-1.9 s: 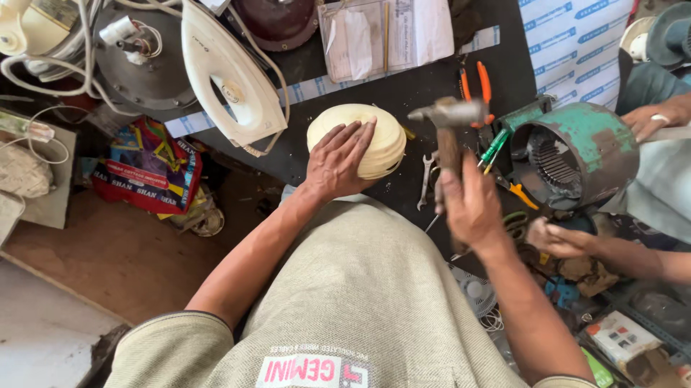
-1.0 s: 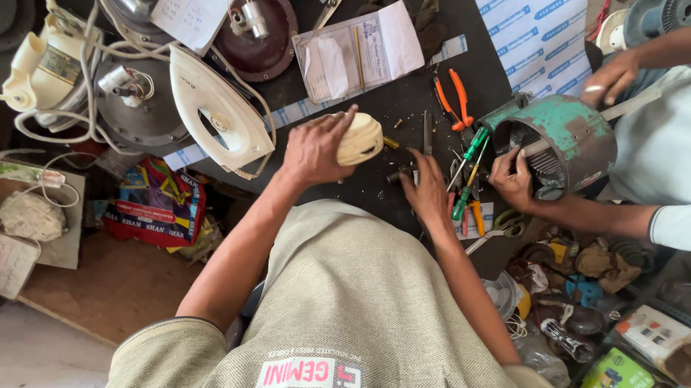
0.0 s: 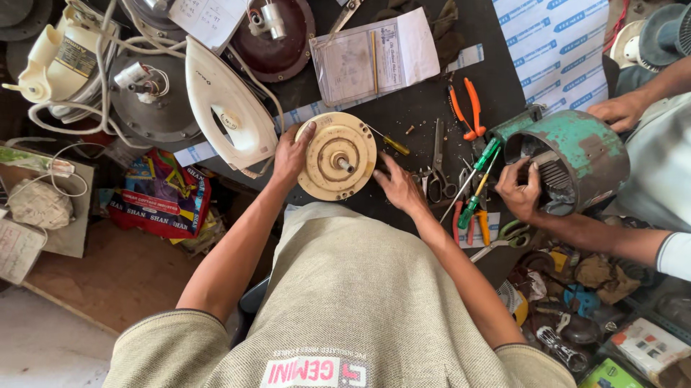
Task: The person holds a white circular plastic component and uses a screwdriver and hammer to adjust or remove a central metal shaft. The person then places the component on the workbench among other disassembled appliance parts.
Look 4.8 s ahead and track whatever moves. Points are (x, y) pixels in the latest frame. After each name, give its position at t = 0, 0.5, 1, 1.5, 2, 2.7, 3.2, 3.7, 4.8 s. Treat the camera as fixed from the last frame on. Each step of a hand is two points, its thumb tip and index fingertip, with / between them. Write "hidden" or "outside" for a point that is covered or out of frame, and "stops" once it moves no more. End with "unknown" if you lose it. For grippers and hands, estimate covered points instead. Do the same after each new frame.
left hand: (312, 125)/(313, 126) (313, 134)/(310, 135) (314, 125)/(307, 119) (316, 122)/(305, 117) (319, 121)/(306, 118) (340, 188)/(312, 119) (341, 191)/(312, 120) (341, 188)/(312, 120) (340, 188)/(297, 138)
right hand: (375, 173)/(384, 153) (379, 168)/(386, 160) (376, 164)/(383, 149) (365, 137)/(367, 132) (365, 137)/(368, 127) (406, 173)/(406, 161) (396, 158)/(396, 148) (394, 156)/(400, 144) (406, 126)/(409, 119)

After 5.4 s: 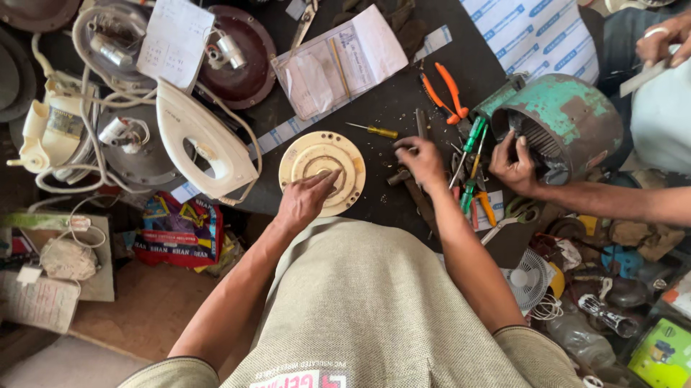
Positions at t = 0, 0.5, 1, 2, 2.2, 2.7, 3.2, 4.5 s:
cream circular fan motor with metal shaft: (322, 174) (319, 175) (320, 175) (333, 165) (332, 164) (312, 158) (228, 162) (50, 64)
left hand: (335, 187)/(339, 167) (329, 188)/(335, 175) (337, 194)/(343, 173) (260, 134)/(302, 137) (248, 134)/(298, 134) (221, 133)/(277, 124) (79, 168)/(148, 146) outside
right hand: (398, 152)/(397, 146) (382, 164)/(385, 155) (378, 161)/(382, 153) (402, 191)/(397, 188) (401, 188)/(393, 188) (392, 184)/(386, 189) (397, 179)/(392, 181) (398, 199)/(391, 199)

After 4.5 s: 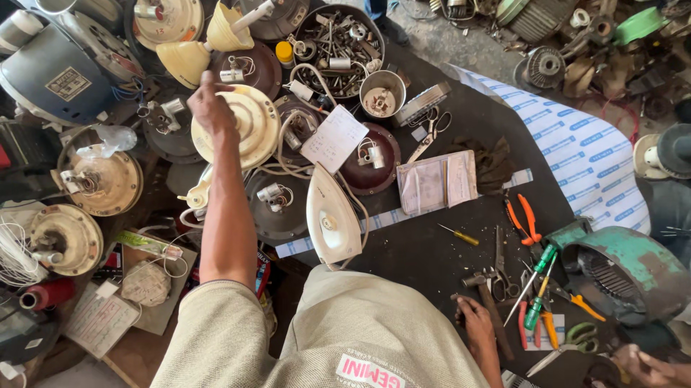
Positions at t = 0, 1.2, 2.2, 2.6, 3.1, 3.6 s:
cream circular fan motor with metal shaft: (238, 127) (240, 109) (416, 253) stops
fan downrod with two yellowish canopies: (209, 45) (209, 45) (209, 45) (209, 45) (209, 45) (223, 32)
left hand: (201, 68)/(228, 88) (224, 55)/(239, 72) (452, 291)/(442, 284) (377, 145)/(375, 134) (263, 18)/(271, 24) (258, 8)/(268, 10)
right hand: (458, 298)/(451, 296) (456, 306)/(456, 300) (455, 295)/(456, 288) (454, 291)/(458, 273) (450, 281)/(456, 268) (461, 278)/(465, 273)

